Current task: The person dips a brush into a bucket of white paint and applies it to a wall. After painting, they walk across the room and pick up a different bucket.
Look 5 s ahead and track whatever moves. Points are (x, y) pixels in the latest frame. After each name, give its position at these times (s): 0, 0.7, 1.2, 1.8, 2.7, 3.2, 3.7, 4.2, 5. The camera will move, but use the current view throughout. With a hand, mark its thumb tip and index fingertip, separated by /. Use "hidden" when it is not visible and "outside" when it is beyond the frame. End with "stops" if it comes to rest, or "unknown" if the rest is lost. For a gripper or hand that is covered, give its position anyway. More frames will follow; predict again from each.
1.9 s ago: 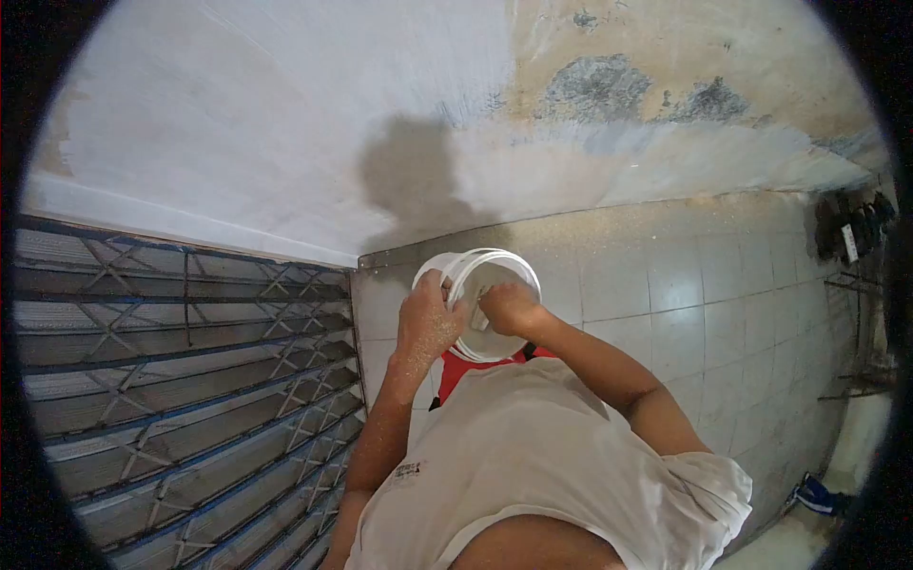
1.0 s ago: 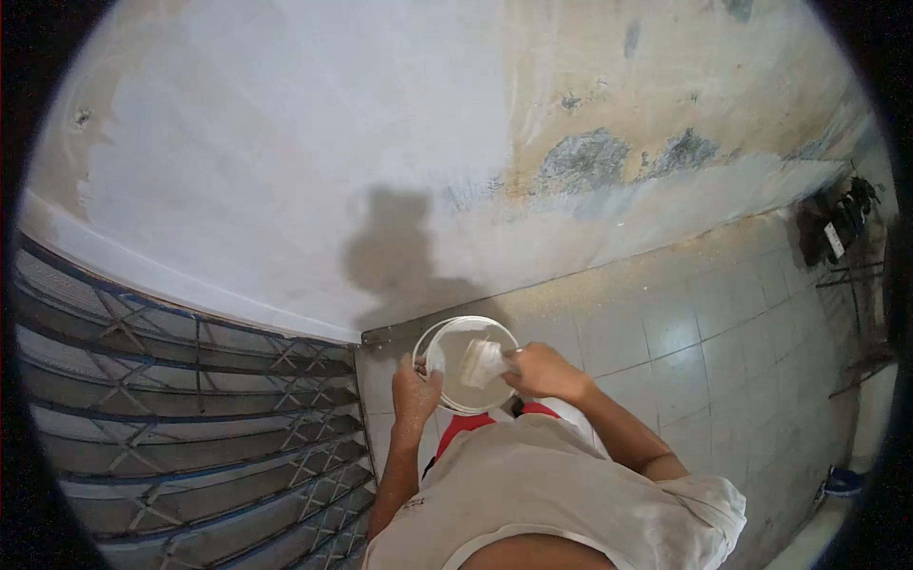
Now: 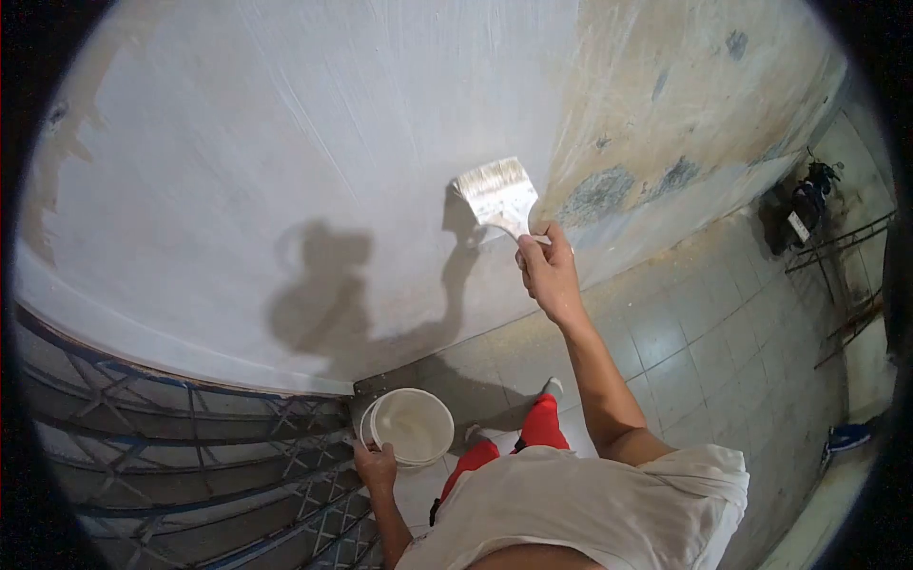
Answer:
white paint bucket: (411, 427) (420, 417) (426, 417) (437, 417) (440, 413) (438, 410) (443, 404) (455, 410) (442, 410)
wide white paintbrush: (502, 201) (500, 256) (496, 240) (504, 248) (521, 254) (533, 201) (532, 266) (569, 175) (542, 204)
left hand: (386, 443)/(372, 441) (392, 431)/(378, 429) (399, 430)/(385, 428) (410, 431)/(395, 425) (411, 425)/(395, 420) (408, 419)/(394, 413) (411, 414)/(398, 409) (423, 418)/(407, 410) (411, 422)/(396, 419)
right hand: (522, 239)/(526, 236) (507, 266)/(512, 266) (505, 262)/(510, 259) (512, 263)/(516, 264) (528, 260)/(528, 266) (552, 222)/(552, 230) (539, 270)/(540, 280) (588, 206)/(587, 220) (556, 220)/(556, 231)

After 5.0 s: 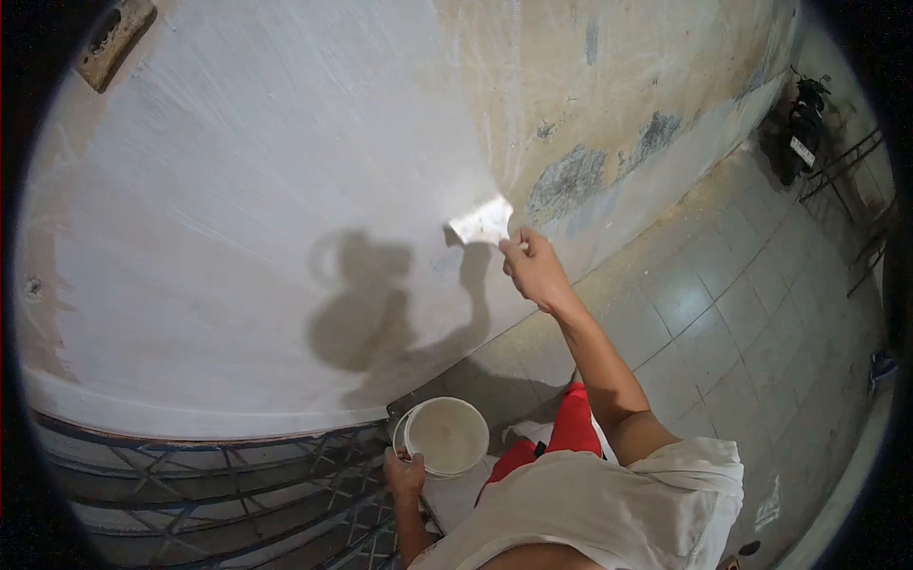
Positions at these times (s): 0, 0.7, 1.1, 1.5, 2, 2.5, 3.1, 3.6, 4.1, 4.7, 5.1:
white paint bucket: (447, 437) (435, 448) (430, 443) (426, 442) (441, 479) (506, 514) (615, 534) (632, 539) (642, 541) stops
wide white paintbrush: (485, 225) (494, 322) (446, 257) (457, 298) (527, 401) (586, 450) (665, 508) (632, 533) (623, 522) (630, 516) (638, 524)
left hand: (418, 453)/(404, 452) (407, 464)/(395, 462) (405, 458)/(393, 456) (403, 459)/(390, 456) (420, 490)/(408, 487) (483, 531)/(469, 530) (584, 548)/(568, 542) (608, 545)/(596, 537) (623, 545)/(613, 535) stops
right hand: (503, 239)/(509, 249) (497, 329)/(503, 337) (463, 277)/(470, 287) (465, 313)/(470, 316) (538, 411)/(538, 418) (607, 462)/(613, 471) (689, 517)/(689, 515) (652, 534)/(648, 528) (637, 523)/(637, 521) (646, 517)/(640, 512) (659, 524)/(656, 515)

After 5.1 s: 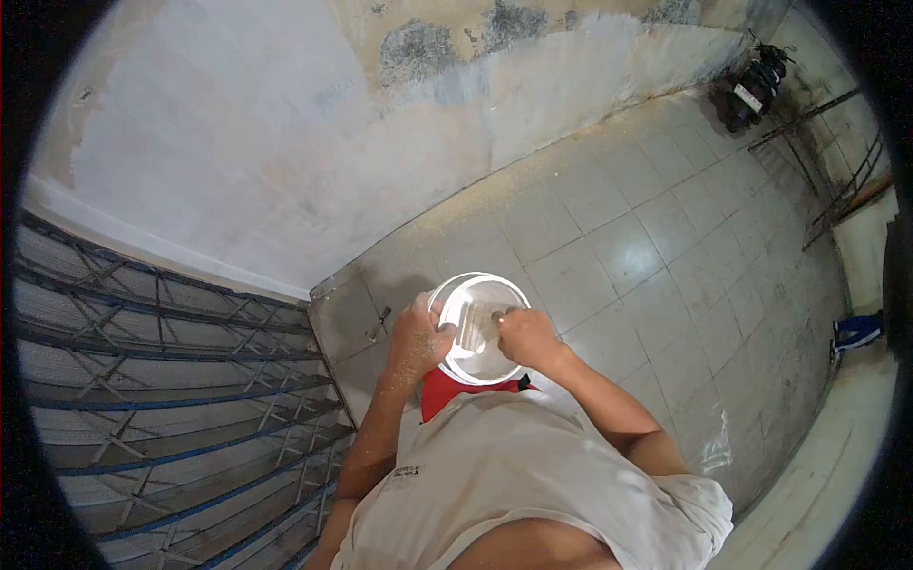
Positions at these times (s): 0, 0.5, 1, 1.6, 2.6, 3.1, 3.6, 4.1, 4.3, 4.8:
white paint bucket: (479, 329) (456, 317) (446, 316) (334, 300) (323, 226) (319, 222) (318, 219) (324, 216) (327, 221) (324, 233)
wide white paintbrush: (479, 326) (499, 309) (491, 281) (373, 106) outside outside outside outside outside (373, 78)
left hand: (447, 324)/(436, 309) (421, 315)/(409, 306) (408, 316)/(395, 311) (308, 307)/(296, 306) (300, 241)/(292, 246) (294, 235)/(285, 238) (295, 230)/(284, 233) (300, 226)/(291, 229) (302, 234)/(291, 237) (301, 245)/(292, 247)
right hand: (507, 332)/(502, 321) (535, 341)/(538, 331) (519, 317)/(523, 311) (401, 148)/(405, 139) outside outside outside outside outside (381, 79)/(383, 80)

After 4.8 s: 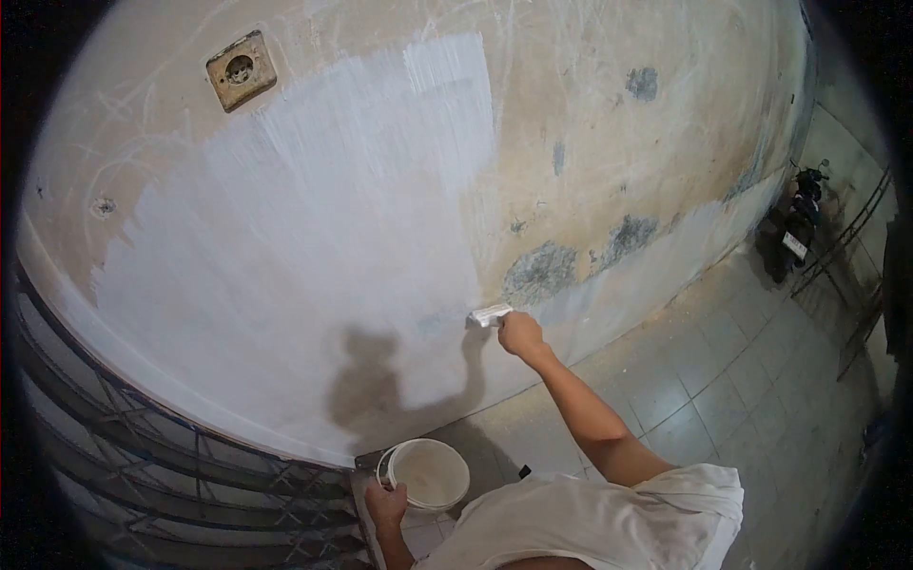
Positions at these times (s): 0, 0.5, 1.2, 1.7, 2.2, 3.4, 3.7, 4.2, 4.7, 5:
wide white paintbrush: (492, 315) (462, 92) (494, 299) (466, 155) (494, 316) (443, 174) (424, 104) (476, 235) (478, 129) (498, 225)
right hand: (501, 320)/(501, 318) (491, 117)/(483, 116) (504, 307)/(504, 306) (486, 193)/(480, 168) (505, 323)/(507, 322) (461, 190)/(456, 170) (450, 137)/(445, 124) (501, 245)/(494, 240) (498, 156)/(486, 140) (520, 234)/(514, 231)

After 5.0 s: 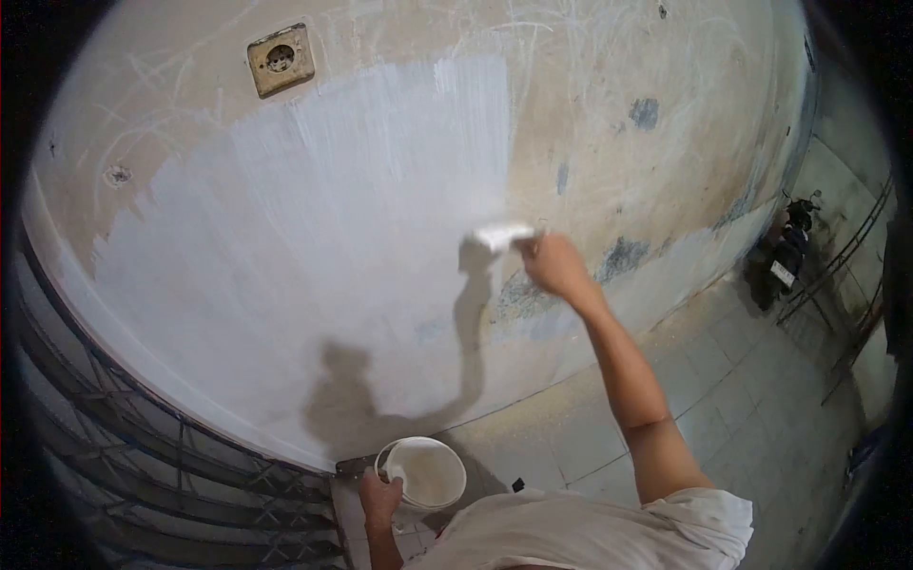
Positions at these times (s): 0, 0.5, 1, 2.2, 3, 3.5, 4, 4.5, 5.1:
white paint bucket: (425, 475) (424, 474) (406, 481) (356, 495) (347, 510) (359, 514) (371, 509) (404, 540) outside
wide white paintbrush: (505, 235) (453, 191) (404, 112) (355, 207) (325, 210) (372, 96) (453, 396) (484, 499) outside
left hand: (397, 477)/(383, 473) (396, 480)/(384, 478) (378, 484)/(365, 482) (329, 503)/(319, 499) (325, 515)/(314, 511) (333, 518)/(322, 514) (349, 513)/(336, 507) (388, 541)/(372, 535) outside
right hand: (525, 245)/(518, 242) (467, 222)/(458, 202) (425, 166)/(417, 147) (370, 244)/(362, 221) (335, 251)/(330, 228) (386, 130)/(389, 112) (467, 402)/(474, 409) (504, 516)/(505, 516) outside/(607, 568)

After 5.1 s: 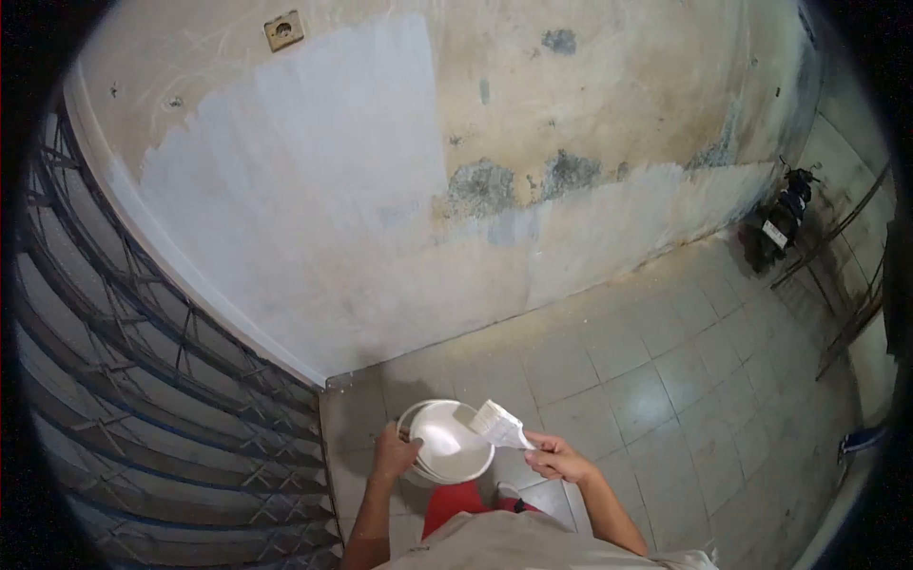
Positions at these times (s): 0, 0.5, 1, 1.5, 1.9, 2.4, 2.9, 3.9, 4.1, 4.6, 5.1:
white paint bucket: (451, 442) (484, 452) (490, 452) (507, 443) (506, 446) (498, 444) (452, 416) (366, 363) (369, 344) (400, 331) (394, 333)
wide white paintbrush: (501, 426) (530, 438) (537, 441) (520, 452) (498, 445) (496, 445) (492, 400) (452, 252) (457, 240) (442, 202) (446, 219)
left hand: (417, 436)/(405, 428) (453, 447)/(441, 439) (462, 445)/(448, 437) (480, 432)/(469, 418) (492, 433)/(484, 412) (480, 436)/(468, 423) (422, 416)/(412, 409) (341, 369)/(333, 367) (344, 352)/(335, 351) (376, 337)/(366, 335) (373, 340)/(362, 339)
right hand: (529, 450)/(516, 427) (552, 464)/(542, 441) (557, 464)/(548, 441) (551, 461)/(539, 452) (514, 451)/(514, 447) (519, 459)/(511, 448) (523, 415)/(511, 418) (459, 269)/(467, 257) (461, 253)/(469, 248) (445, 209)/(451, 209) (450, 232)/(453, 234)

